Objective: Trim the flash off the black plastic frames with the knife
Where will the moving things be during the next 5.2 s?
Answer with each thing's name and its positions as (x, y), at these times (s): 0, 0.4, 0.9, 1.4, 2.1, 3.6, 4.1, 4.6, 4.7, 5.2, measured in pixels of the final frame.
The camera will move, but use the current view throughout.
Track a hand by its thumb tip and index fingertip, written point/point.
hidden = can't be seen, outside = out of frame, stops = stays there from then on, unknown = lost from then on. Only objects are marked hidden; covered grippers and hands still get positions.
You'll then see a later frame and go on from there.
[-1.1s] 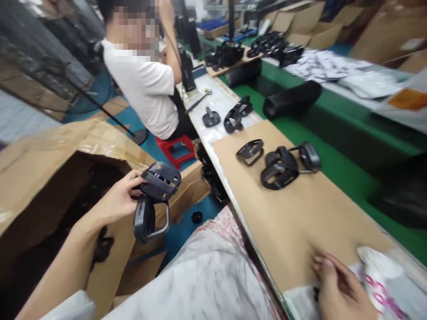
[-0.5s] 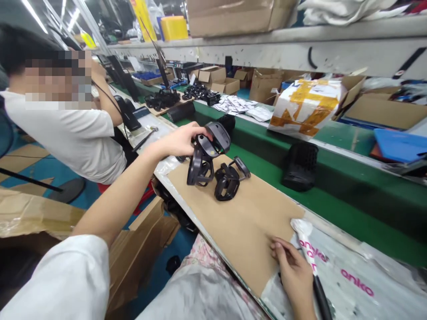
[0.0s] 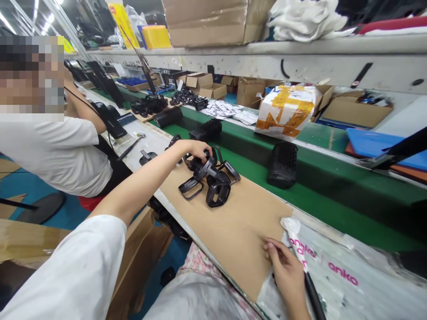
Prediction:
bunch of black plastic frames: (207, 167) (209, 171) (209, 176) stops
black plastic frame with handle: hidden hidden hidden (200, 160) (248, 151) (274, 201) (289, 217) (295, 221) (294, 221) (290, 217)
left hand: (203, 163)/(211, 158) (207, 168)/(211, 159) (207, 161)/(210, 162) (208, 149)/(204, 148) (248, 174)/(247, 171) (284, 199)/(273, 202) (288, 205)/(282, 212) unknown
right hand: (267, 243)/(264, 240) (268, 243)/(264, 240) (269, 242)/(263, 240) (269, 242)/(263, 240) (278, 241)/(267, 234) (402, 281)/(394, 273) (313, 213)/(314, 215) (316, 218)/(315, 216) (315, 218)/(315, 216) (315, 218)/(311, 217)

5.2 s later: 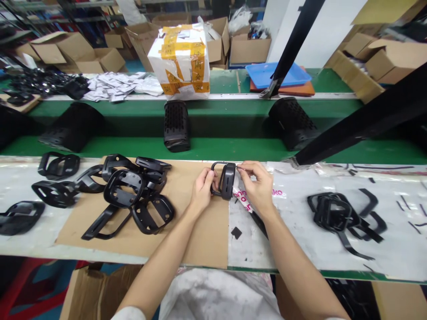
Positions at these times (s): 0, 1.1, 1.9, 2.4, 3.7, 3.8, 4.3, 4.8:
black plastic frame with handle: (223, 180) (226, 185) (223, 188) (224, 189) (229, 192) (233, 190) (240, 186) (237, 185)
left hand: (214, 170)/(216, 178) (229, 184)/(225, 180) (220, 171)/(221, 179) (222, 172)/(223, 178) (227, 176)/(228, 183) (229, 179)/(227, 180) (237, 192)/(232, 189) (234, 192)/(231, 186)
right hand: (240, 168)/(237, 170) (238, 171)/(239, 171) (231, 178)/(224, 174) (231, 177)/(224, 173) (233, 183)/(224, 173) (238, 179)/(229, 171) (249, 175)/(239, 169) (245, 172)/(236, 169)

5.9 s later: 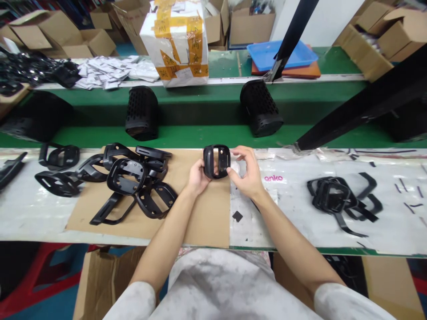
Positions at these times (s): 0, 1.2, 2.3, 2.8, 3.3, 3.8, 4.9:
black plastic frame with handle: (217, 162) (214, 162) (225, 170) (239, 160) (240, 159) (235, 160) (222, 168)
black-handled hammer with white-wrapped head: (254, 201) (254, 201) (254, 201) (254, 201) (254, 201) hidden (250, 210)
left hand: (211, 159)/(211, 160) (198, 147)/(203, 161) (209, 152)/(210, 166) (226, 161)/(228, 167) (225, 156)/(226, 170) (229, 164)/(225, 166) (211, 167)/(214, 158)
right hand: (228, 167)/(229, 153) (223, 175)/(221, 154) (222, 178)/(223, 149) (239, 166)/(246, 139) (237, 163)/(244, 139) (230, 167)/(243, 137) (246, 200)/(245, 203)

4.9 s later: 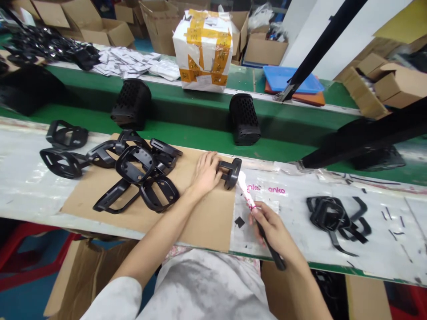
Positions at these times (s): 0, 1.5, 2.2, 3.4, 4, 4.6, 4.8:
black plastic frame with handle: (230, 172) (234, 175) (213, 165) (215, 167) (226, 166) (231, 174) (232, 173)
black-handled hammer with white-wrapped head: (257, 216) (251, 207) (246, 161) (243, 165) (249, 167) (250, 172) (252, 170)
left hand: (219, 170)/(222, 162) (218, 175)/(224, 165) (221, 158)/(222, 168) (224, 167)/(224, 171) (209, 159)/(209, 170) (221, 175)/(220, 170) (222, 172)/(221, 165)
right hand: (252, 206)/(249, 209) (247, 206)/(241, 211) (236, 168)/(238, 161) (227, 182)/(234, 170) (236, 175)/(239, 178) (242, 167)/(245, 177) (242, 166)/(243, 173)

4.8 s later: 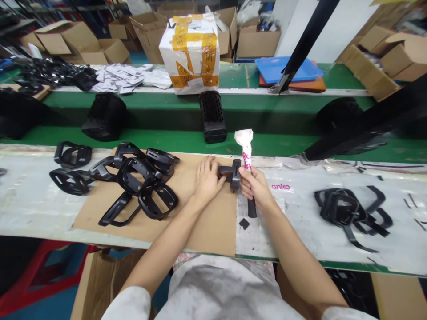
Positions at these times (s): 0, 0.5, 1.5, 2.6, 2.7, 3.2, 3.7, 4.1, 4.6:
black plastic frame with handle: (231, 174) (232, 175) (237, 176) (236, 175) (234, 175) (211, 173) (215, 185) (225, 187) (236, 172)
black-handled hammer with white-wrapped head: (248, 171) (267, 187) (264, 211) (264, 210) (247, 218) (263, 201) (266, 206) (270, 210) (270, 210)
left hand: (222, 174)/(220, 166) (221, 174)/(223, 163) (221, 178)/(224, 167) (220, 178)/(223, 167) (220, 178)/(223, 167) (217, 170)/(215, 162) (215, 166)/(219, 175) (226, 174)/(223, 171) (222, 170)/(221, 167)
right hand: (238, 167)/(242, 173) (256, 183)/(255, 170) (256, 207)/(261, 192) (251, 209)/(253, 194) (239, 212)/(240, 199) (261, 204)/(258, 189) (219, 179)/(215, 169) (225, 176)/(223, 170) (225, 173)/(226, 167)

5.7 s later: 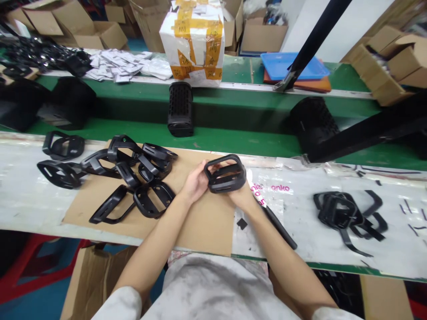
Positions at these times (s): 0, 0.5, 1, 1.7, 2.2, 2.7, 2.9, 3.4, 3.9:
black plastic frame with handle: (225, 173) (219, 178) (222, 180) (223, 189) (226, 188) (218, 184) (222, 188) (213, 205) outside
left hand: (207, 157)/(208, 171) (204, 154)/(205, 175) (211, 162)/(214, 174) (222, 170)/(216, 181) (222, 170)/(215, 181) (210, 165)/(206, 178) (216, 170)/(215, 179) (213, 212)/(204, 203) outside
right hand: (217, 180)/(225, 163) (237, 167)/(233, 161) (227, 170)/(226, 168) (227, 174)/(218, 169) (227, 172)/(220, 171) (234, 177)/(220, 174) (235, 175)/(225, 178) (232, 171)/(224, 181) (216, 179)/(217, 184)

